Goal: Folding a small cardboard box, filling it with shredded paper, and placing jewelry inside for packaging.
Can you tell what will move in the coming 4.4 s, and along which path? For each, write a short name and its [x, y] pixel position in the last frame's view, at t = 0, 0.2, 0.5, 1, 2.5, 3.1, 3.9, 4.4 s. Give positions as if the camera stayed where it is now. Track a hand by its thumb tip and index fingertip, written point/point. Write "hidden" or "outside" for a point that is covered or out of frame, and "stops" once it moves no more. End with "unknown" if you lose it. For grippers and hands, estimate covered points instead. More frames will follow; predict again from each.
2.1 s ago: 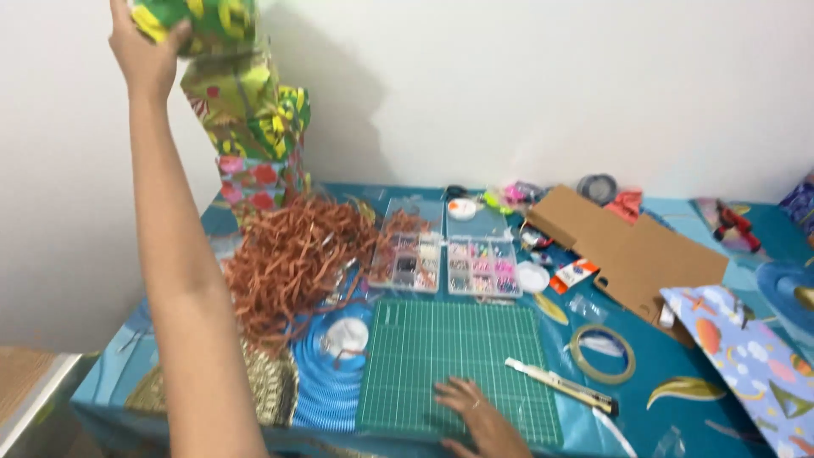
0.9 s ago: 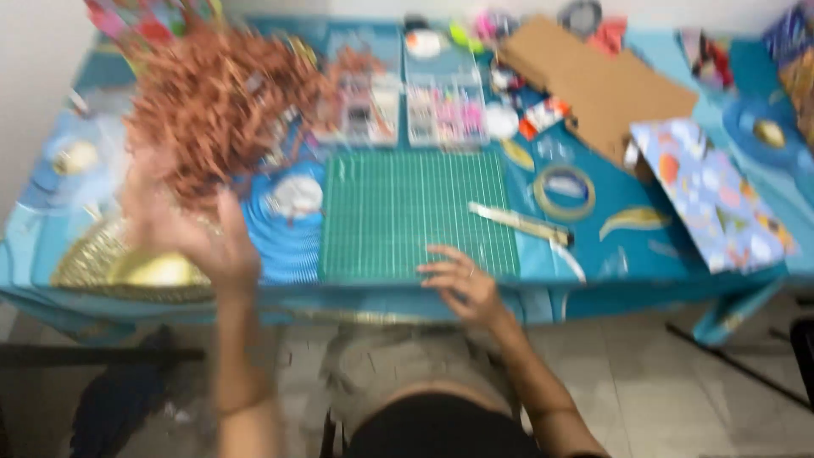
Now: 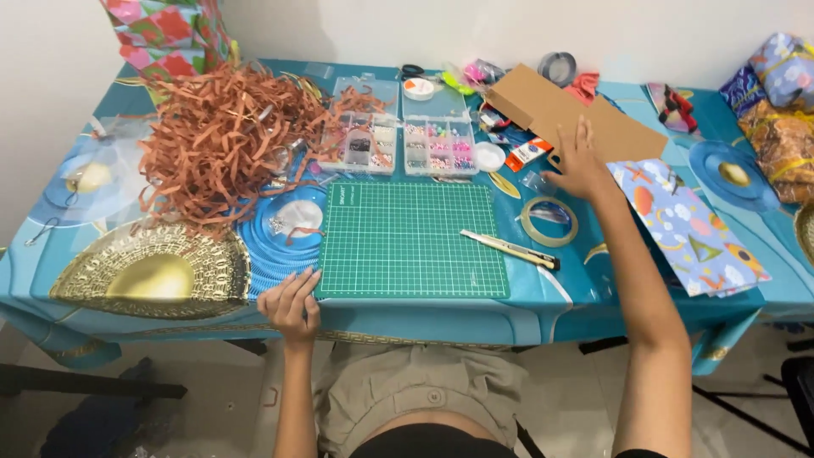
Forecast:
brown cardboard folding box: [572, 121] [575, 120] [575, 114] [634, 36] [421, 254] [395, 224] [393, 218] [381, 220]
left hand: [310, 296]/[319, 275] [310, 296]/[321, 275] [311, 298]/[320, 275] [306, 293]/[317, 274] [366, 294]/[381, 198] [362, 120]/[373, 81] [441, 307]/[440, 274] [461, 319]/[450, 282]
right hand: [541, 173]/[559, 130] [548, 163]/[554, 134] [584, 121]/[578, 121] outside [482, 207]/[474, 183] [480, 218]/[478, 188] [498, 259]/[479, 249] [465, 264]/[448, 265]

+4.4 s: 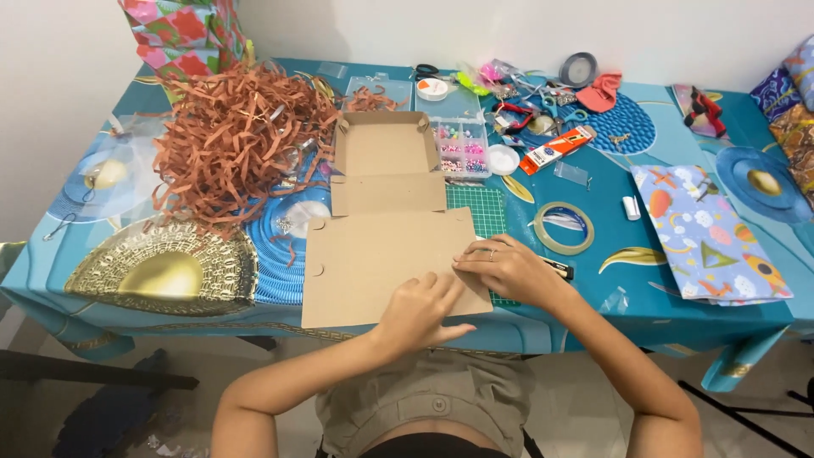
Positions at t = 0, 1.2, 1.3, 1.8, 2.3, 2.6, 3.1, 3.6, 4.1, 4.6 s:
brown cardboard folding box: [388, 223] [384, 203] [387, 202] [391, 202] [393, 202] [391, 201] [393, 200] [392, 191] [389, 192] [381, 200]
left hand: [467, 324]/[458, 287] [438, 241]/[429, 253] [439, 240]/[431, 254] [437, 247]/[426, 260] [441, 244]/[428, 260] [440, 243]/[427, 250] [434, 237]/[427, 245] [421, 209]/[413, 214] [430, 211]/[430, 211] [435, 203]/[428, 207]
right hand: [474, 268]/[456, 269] [453, 267]/[453, 271] [449, 268]/[453, 271] [447, 268]/[450, 273] [445, 271]/[444, 275] [452, 266]/[449, 268] [446, 263]/[442, 265] [471, 200]/[453, 193] [452, 194]/[446, 194] [446, 209]/[437, 192]

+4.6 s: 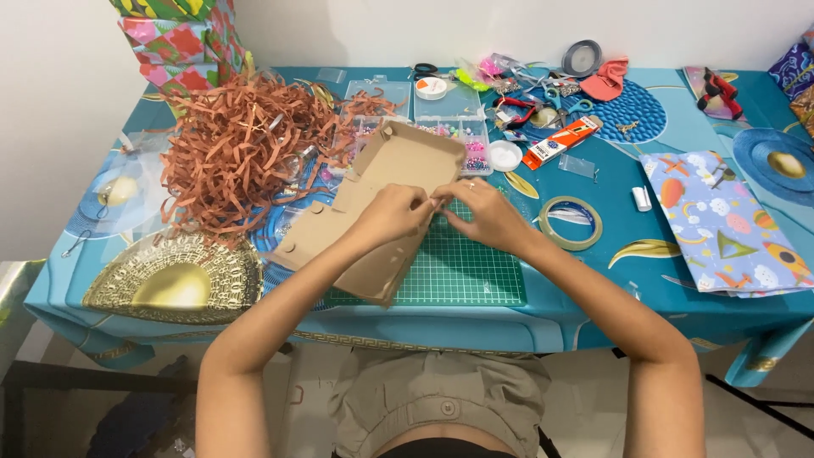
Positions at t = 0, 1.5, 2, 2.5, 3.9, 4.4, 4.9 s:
brown cardboard folding box: [379, 207] [386, 232] [378, 234] [379, 245] [381, 245] [377, 249] [375, 253]
left hand: [432, 208]/[427, 212] [432, 250]/[436, 250] [429, 240]/[425, 247] [433, 250]/[427, 260] [439, 263]/[434, 266] [419, 267]/[418, 274] [420, 278]/[422, 271]
right hand: [445, 213]/[434, 197] [445, 260]/[440, 261] [447, 270]/[437, 269] [442, 270]/[444, 271] [441, 249]/[438, 243] [437, 255]/[436, 252] [441, 266]/[443, 270]

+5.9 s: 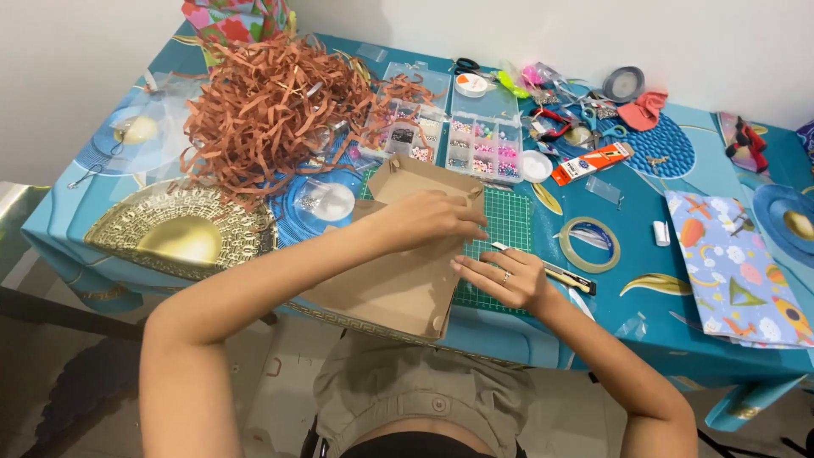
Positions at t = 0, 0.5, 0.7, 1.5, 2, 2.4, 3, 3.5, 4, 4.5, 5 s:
brown cardboard folding box: [397, 252] [393, 263] [398, 271] [403, 283] [402, 289] [400, 289] [400, 287] [406, 285] [402, 302] [417, 306] [445, 223]
left hand: [456, 224]/[473, 233] [465, 244]/[457, 238] [464, 248]/[454, 243] [471, 250]/[464, 252] [467, 263]/[465, 261] [452, 257]/[470, 249] [407, 270]/[417, 236] [409, 252]/[425, 251] [344, 276]/[326, 267] [330, 342]/[331, 352] [366, 277]/[372, 285]
right hand: [468, 274]/[457, 267] [471, 273]/[461, 271] [472, 271]/[465, 267] [475, 255]/[477, 265] [473, 261]/[476, 267] [467, 259]/[468, 256] [468, 266]/[474, 270] [476, 280]/[467, 276] [486, 286]/[469, 285] [500, 273]/[494, 265] [551, 198]/[542, 187]

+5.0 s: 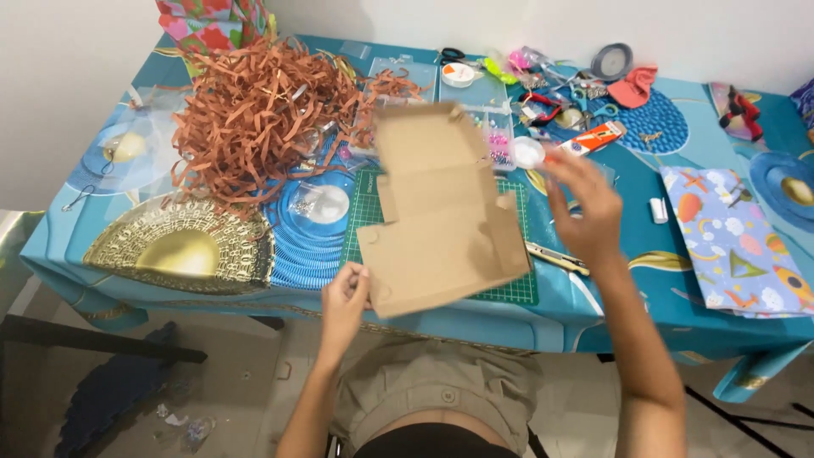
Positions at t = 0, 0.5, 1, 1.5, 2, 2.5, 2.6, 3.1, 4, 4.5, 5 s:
brown cardboard folding box: [440, 214] [447, 222] [445, 217] [447, 205] [437, 201] [426, 205] [426, 205] [424, 207] [409, 221] stops
left hand: [365, 273]/[372, 280] [404, 302]/[396, 311] [441, 285]/[452, 274] [460, 287]/[476, 269] [467, 269]/[480, 267] [462, 277]/[487, 276] [461, 279]/[486, 278] [464, 285]/[488, 281] [476, 298]/[487, 290] [452, 282]/[461, 256] [405, 285]/[411, 274]
right hand: [543, 181]/[533, 170] [447, 300]/[449, 298] [466, 312]/[467, 297] [465, 313]/[454, 316] [475, 279]/[473, 293] [480, 280]/[479, 291] [483, 281]/[479, 291] [479, 283]/[473, 296] [482, 294]/[501, 282] [491, 280]/[492, 274] [448, 270]/[441, 262]

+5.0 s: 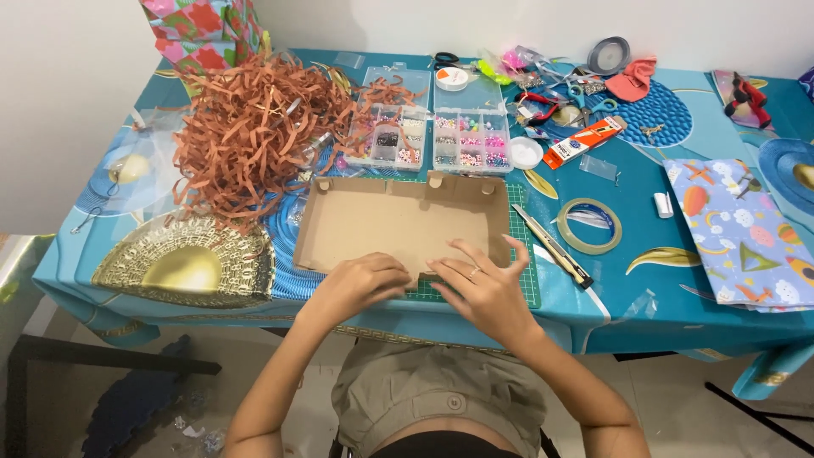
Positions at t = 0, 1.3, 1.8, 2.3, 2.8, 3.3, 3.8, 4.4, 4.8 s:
brown cardboard folding box: [404, 229] [416, 225] [435, 220] [436, 227] [435, 228] [435, 231] [434, 229] [436, 224] [435, 221]
left hand: [400, 291]/[405, 280] [406, 260]/[406, 256] [452, 260]/[451, 260] [449, 260]/[439, 258] [450, 264]/[442, 262] [450, 265]/[443, 265] [448, 264]/[448, 264] [434, 281]/[452, 244] [438, 278]/[452, 242]
right hand: [439, 275]/[431, 267] [444, 275]/[436, 279] [453, 270]/[453, 289] [449, 268]/[449, 286] [447, 274]/[448, 292] [451, 286]/[448, 296] [445, 275]/[452, 290] [450, 261]/[454, 254] [455, 273]/[451, 252]

